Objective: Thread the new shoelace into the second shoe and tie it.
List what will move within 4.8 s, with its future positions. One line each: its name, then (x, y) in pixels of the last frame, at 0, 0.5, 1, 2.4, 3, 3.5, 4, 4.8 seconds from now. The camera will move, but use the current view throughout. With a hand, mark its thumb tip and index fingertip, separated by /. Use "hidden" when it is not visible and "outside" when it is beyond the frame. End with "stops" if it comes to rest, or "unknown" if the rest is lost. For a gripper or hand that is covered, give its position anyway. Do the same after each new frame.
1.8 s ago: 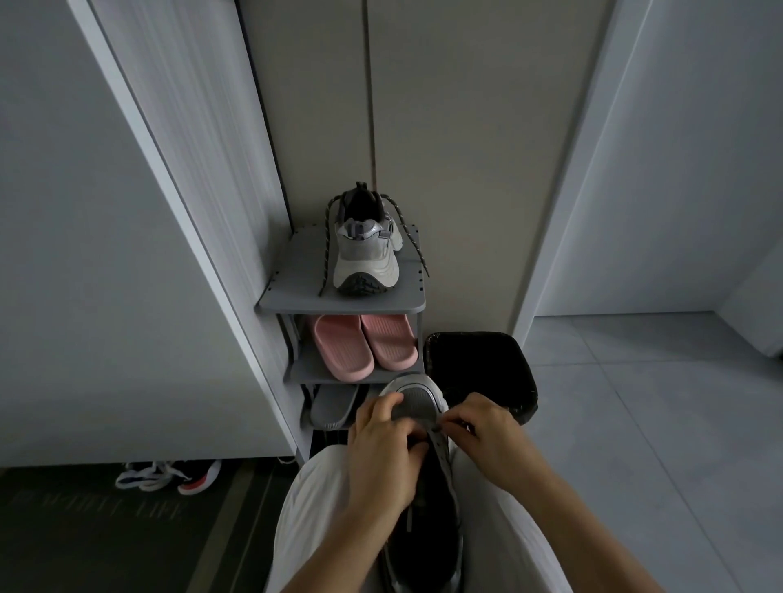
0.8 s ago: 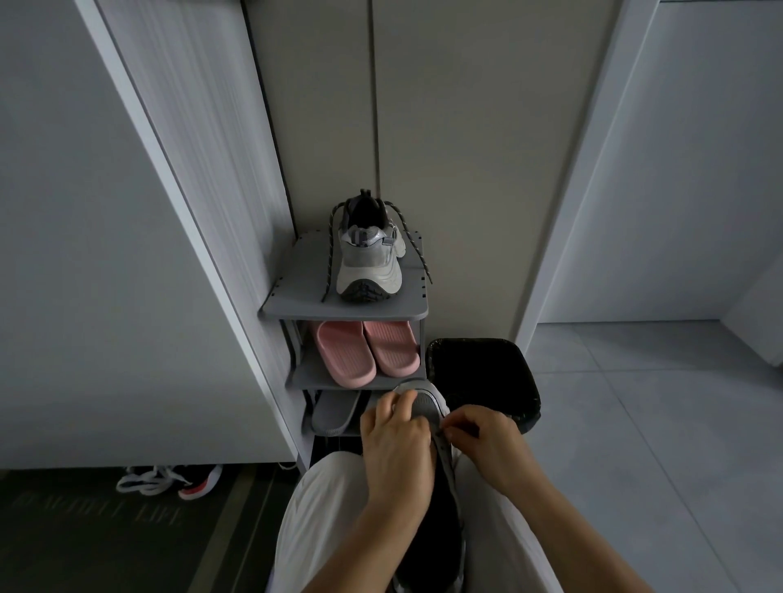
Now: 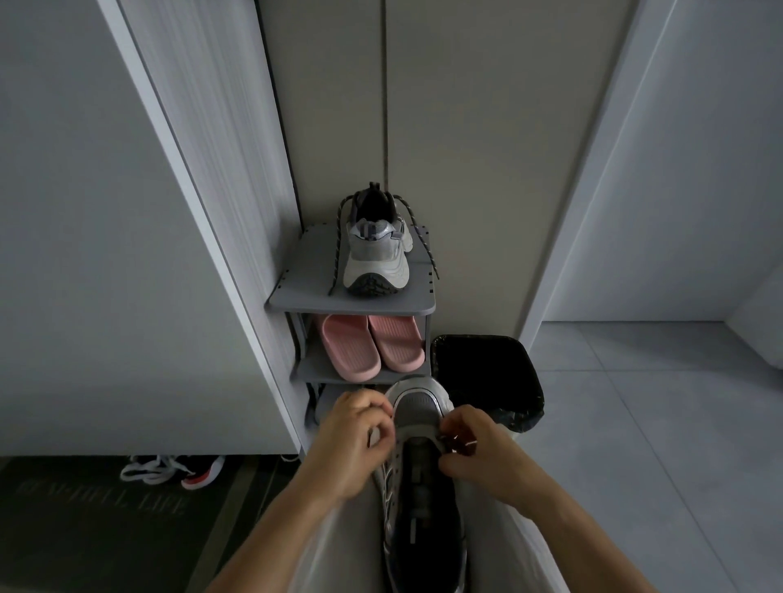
dark speckled shoelace: (440, 440) (421, 437) (416, 413) (405, 444) (404, 443) (403, 443) (401, 436) (399, 433)
left hand: (394, 427)/(392, 435) (410, 429)/(398, 433) (397, 388)/(402, 391) (395, 455)/(406, 435) (396, 455)/(403, 432) (394, 459)/(400, 436) (395, 434)/(399, 429) (398, 416)/(400, 437)
right hand: (440, 458)/(440, 431) (440, 459)/(437, 430) (412, 444)/(435, 423) (411, 444)/(415, 440) (413, 444)/(415, 448) (413, 445)/(413, 449) (407, 435)/(406, 440) (423, 398)/(432, 380)

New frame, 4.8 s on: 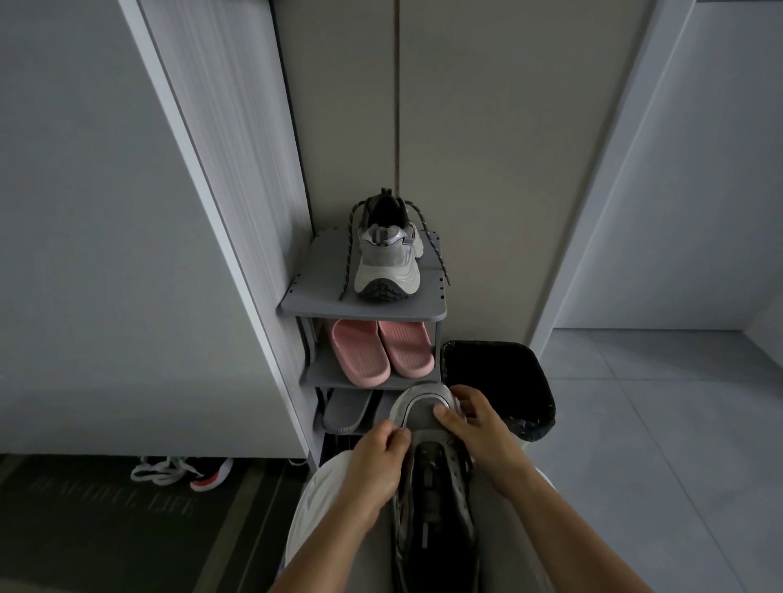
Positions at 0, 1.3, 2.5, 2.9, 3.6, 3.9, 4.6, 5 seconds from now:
dark speckled shoelace: (409, 440) (403, 451) (398, 423) (473, 451) (485, 384) (498, 400) (465, 401) (470, 402)
left hand: (408, 423)/(410, 444) (400, 435)/(406, 447) (387, 371)/(388, 371) (399, 377)/(405, 387) (393, 385)/(400, 391) (397, 361)/(405, 366) (395, 309)/(394, 314) (400, 352)/(397, 383)
right hand: (433, 404)/(443, 386) (432, 415)/(441, 412) (464, 439)/(461, 440) (492, 405)/(484, 395) (502, 251)/(508, 283) (488, 308)/(481, 304) (451, 304)/(439, 299) (455, 326)/(446, 318)

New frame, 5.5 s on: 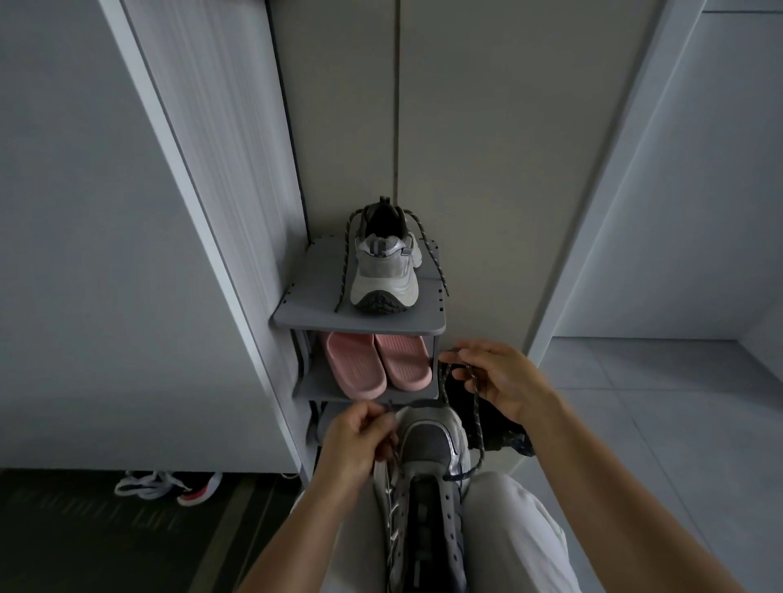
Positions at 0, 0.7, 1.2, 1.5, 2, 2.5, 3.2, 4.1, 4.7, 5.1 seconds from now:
gray and white sneaker: (423, 507) (423, 507) (423, 507) (423, 507) (423, 507) (428, 543) (422, 545) (426, 543) stops
dark speckled shoelace: (478, 434) (462, 426) (483, 401) (486, 469) (421, 467) (396, 479) (395, 480) (390, 501) (356, 499) (390, 498)
left hand: (390, 415)/(393, 422) (412, 361)/(404, 360) (416, 359)/(418, 359) (377, 403)/(384, 397) (400, 461)/(402, 460) (426, 544)/(411, 507) (395, 526)/(405, 495) (354, 469)/(353, 453) (294, 480)/(293, 497) (384, 507)/(382, 522)
right hand: (459, 354)/(451, 346) (457, 337)/(448, 328) (490, 326)/(486, 321) (511, 382)/(504, 374) (435, 472)/(427, 450) (428, 500)/(425, 492) (408, 506)/(409, 507) (438, 417)/(440, 407) (448, 425)/(445, 411) (438, 446)/(449, 415)

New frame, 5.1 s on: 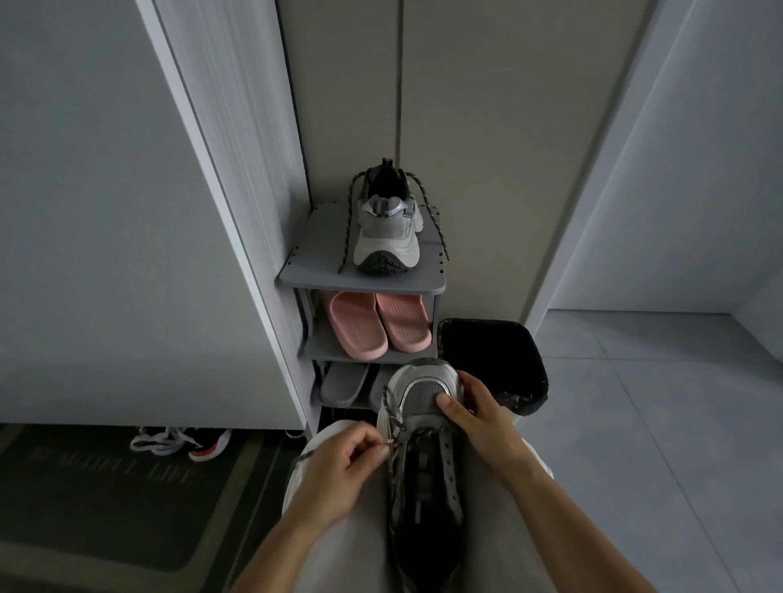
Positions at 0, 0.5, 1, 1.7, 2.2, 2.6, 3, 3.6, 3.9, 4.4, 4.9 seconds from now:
dark speckled shoelace: (391, 438) (392, 418) (398, 407) (399, 420) (388, 453) (313, 448) (315, 440) (322, 437) (330, 434) (418, 431) (420, 429)
left hand: (386, 446)/(384, 457) (401, 424)/(400, 435) (416, 358)/(421, 360) (337, 433)/(349, 424) (434, 361)/(448, 355) (418, 404)/(422, 396) (433, 435)/(433, 430) (446, 437)/(451, 434) (448, 436)/(447, 441) (326, 422)/(338, 398) (392, 432)/(399, 436)
right hand: (436, 394)/(447, 369) (433, 380)/(436, 366) (433, 381)/(442, 367) (464, 335)/(449, 350) (380, 405)/(382, 429) (439, 433)/(460, 425) (452, 447)/(443, 425) (457, 450)/(444, 428) (455, 438)/(451, 430) (584, 401)/(579, 401) (451, 413)/(451, 435)

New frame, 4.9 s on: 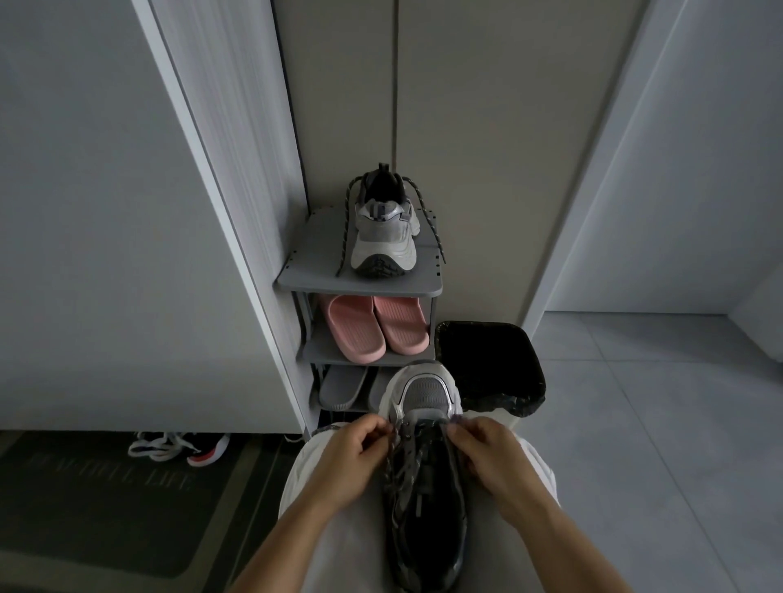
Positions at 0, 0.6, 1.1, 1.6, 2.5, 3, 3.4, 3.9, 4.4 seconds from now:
dark speckled shoelace: (418, 430) (425, 429) (424, 426) (461, 434) (464, 429) (475, 423) (476, 434) (428, 434) (426, 437)
left hand: (391, 433)/(397, 438) (395, 435)/(393, 442) (385, 431)/(387, 429) (427, 535)/(429, 468) (452, 386)/(448, 363) (482, 386)/(490, 374) (413, 378)/(430, 378) (413, 447)/(418, 441) (417, 443)/(422, 440)
right hand: (448, 414)/(449, 436) (505, 405)/(498, 422) (488, 414)/(490, 425) (484, 397)/(475, 399) (466, 391)/(450, 404) (512, 365)/(483, 378) (509, 394)/(513, 372) (450, 445)/(448, 441) (434, 442)/(433, 459)

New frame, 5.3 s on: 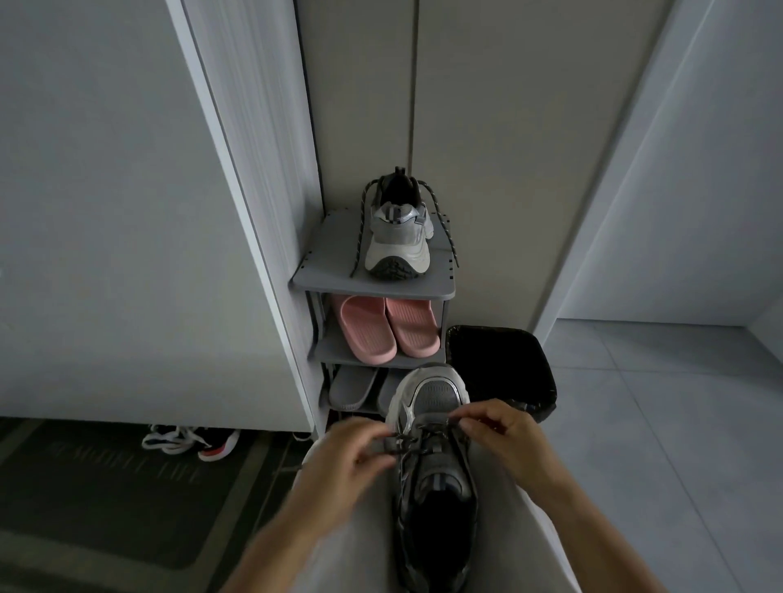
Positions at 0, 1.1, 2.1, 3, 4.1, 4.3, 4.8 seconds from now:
dark speckled shoelace: (423, 437) (415, 447) (413, 443) (435, 439) (339, 440) (337, 441) (436, 439)
left hand: (391, 455)/(395, 432) (421, 420)/(423, 432) (403, 403)/(402, 411) (423, 433)/(428, 425) (430, 446)/(433, 445) (427, 448)/(428, 448) (422, 446)/(430, 443)
right hand: (459, 425)/(450, 416) (458, 357)/(441, 362) (454, 428)/(458, 442) (451, 450)/(448, 443) (446, 447)/(451, 443) (439, 450)/(439, 444) (453, 442)/(455, 445)

